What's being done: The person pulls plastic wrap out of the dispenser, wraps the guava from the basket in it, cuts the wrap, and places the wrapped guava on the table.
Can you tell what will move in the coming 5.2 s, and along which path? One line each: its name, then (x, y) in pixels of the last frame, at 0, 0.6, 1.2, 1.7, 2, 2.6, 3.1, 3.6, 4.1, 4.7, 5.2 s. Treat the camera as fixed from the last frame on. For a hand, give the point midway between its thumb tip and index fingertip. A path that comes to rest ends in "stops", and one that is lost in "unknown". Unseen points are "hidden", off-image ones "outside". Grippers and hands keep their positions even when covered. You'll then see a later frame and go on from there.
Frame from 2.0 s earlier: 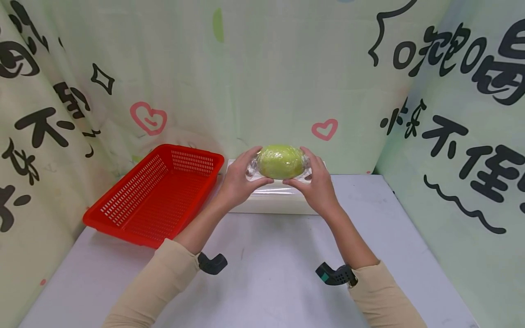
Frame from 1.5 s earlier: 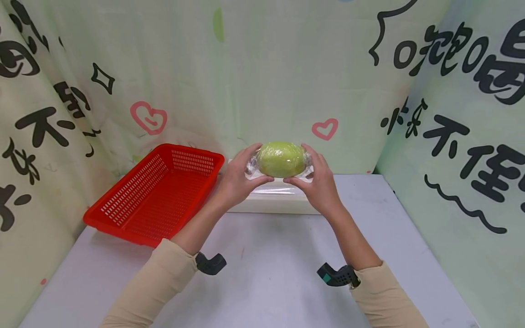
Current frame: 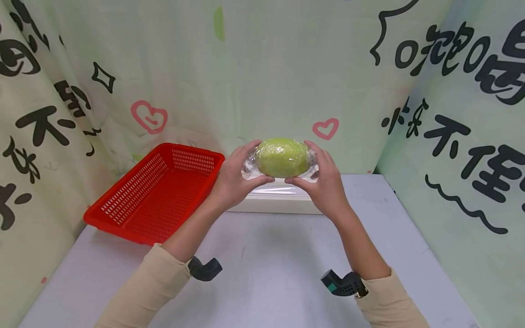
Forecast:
green guava in clear plastic wrap: (282, 158) (282, 161) (280, 165) (278, 171) (277, 175) (278, 175) (281, 179) (281, 182) (280, 180) (277, 178) (276, 177)
left hand: (275, 161) (274, 164) (273, 166) (271, 169) (270, 172) (279, 174) (277, 184) (279, 185) (278, 182) (278, 178) (276, 178)
right hand: (302, 161) (299, 163) (293, 173) (291, 176) stops

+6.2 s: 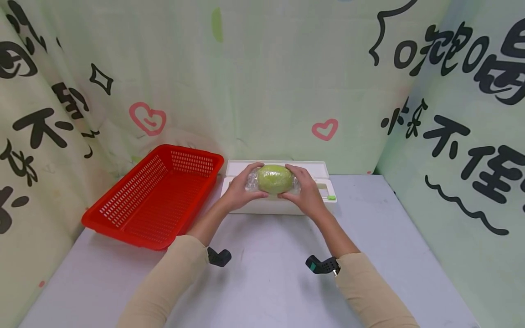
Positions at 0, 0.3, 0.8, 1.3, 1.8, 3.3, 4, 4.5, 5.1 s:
green guava in clear plastic wrap: (275, 179) (276, 175) (277, 167) (278, 160) (280, 153) (282, 176) (279, 182) (277, 192) (275, 206)
left hand: (273, 179) (273, 174) (274, 167) (275, 160) (275, 153) (282, 177) (279, 181) (278, 189) (275, 201)
right hand: (288, 180) (289, 177) (291, 169) (293, 162) (295, 155) (296, 172) (294, 179) (291, 189) (289, 202)

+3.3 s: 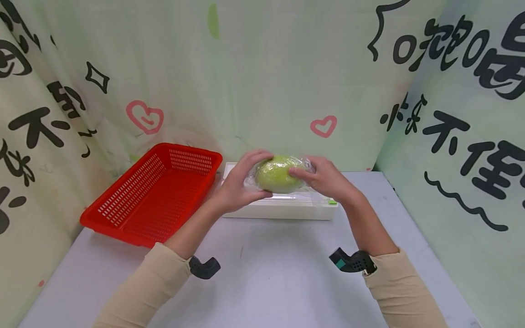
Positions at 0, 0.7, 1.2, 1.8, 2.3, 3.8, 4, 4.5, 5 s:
green guava in clear plastic wrap: (280, 174) (278, 180) (275, 190) (274, 204) (275, 216) (274, 225) stops
left hand: (280, 175) (277, 179) (276, 187) (274, 199) (274, 211) (274, 220) (269, 213) (254, 203) (246, 199)
right hand: (295, 170) (292, 177) (289, 187) (287, 200) (287, 207) (292, 218) (301, 213) (322, 207) (331, 205)

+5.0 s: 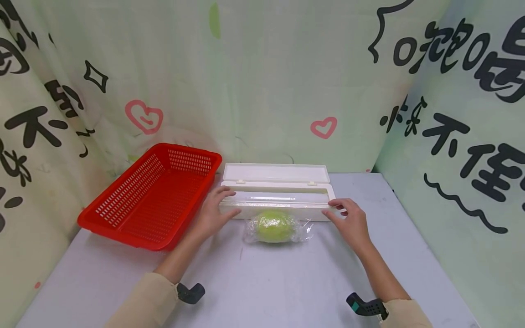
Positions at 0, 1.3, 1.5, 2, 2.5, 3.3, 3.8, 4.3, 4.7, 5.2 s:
small green cutter slider: (333, 203) (333, 203) (332, 203) (328, 203) (322, 203) (301, 202) stops
left hand: (246, 200) (243, 200) (242, 199) (242, 199) (242, 200) (242, 201) (243, 199) (255, 196) (269, 197) (286, 198)
right hand: (331, 207) (333, 202) (334, 203) (331, 200) (328, 203) (318, 204) stops

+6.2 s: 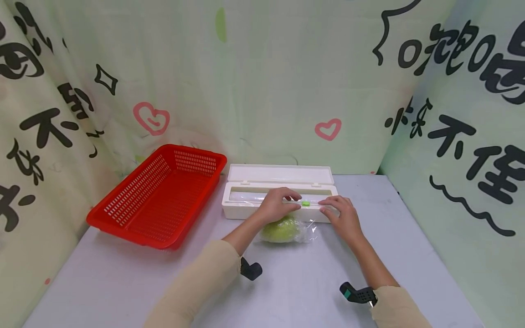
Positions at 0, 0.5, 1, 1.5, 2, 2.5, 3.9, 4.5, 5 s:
green guava in clear plastic wrap: (280, 229) (280, 229) (280, 229) (280, 229) (280, 229) (280, 229) (280, 229) (278, 236) (278, 245)
small green cutter slider: (305, 203) (306, 204) (306, 204) (304, 204) (285, 203) (244, 202) hidden (227, 200) (227, 200)
left hand: (307, 202) (311, 203) (314, 203) (310, 203) (292, 202) (254, 199) (250, 206) (247, 223) (250, 227)
right hand: (326, 205) (326, 205) (326, 205) (326, 205) (326, 205) (326, 205) (327, 210) (331, 228) (322, 229)

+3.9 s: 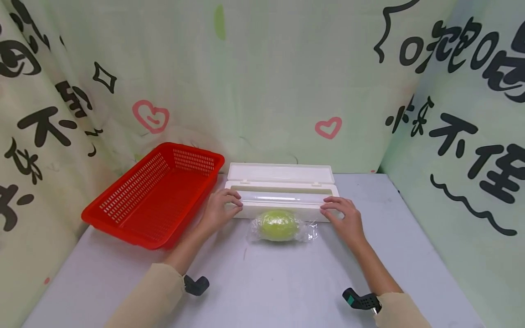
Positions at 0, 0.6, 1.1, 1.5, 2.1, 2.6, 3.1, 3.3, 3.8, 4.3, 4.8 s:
green guava in clear plastic wrap: (278, 225) (278, 235) (278, 245) (278, 245) (278, 244) (286, 232) (290, 223) (290, 222) (294, 214) (293, 219) (298, 215)
left hand: (250, 205) (247, 222) (250, 227) (262, 228) (266, 235) (265, 211) (271, 210) (272, 211) (275, 206) (277, 214) (275, 205)
right hand: (327, 209) (331, 227) (322, 228) (302, 228) (287, 239) (295, 230) (300, 221) (301, 220) (305, 214) (305, 217) (312, 211)

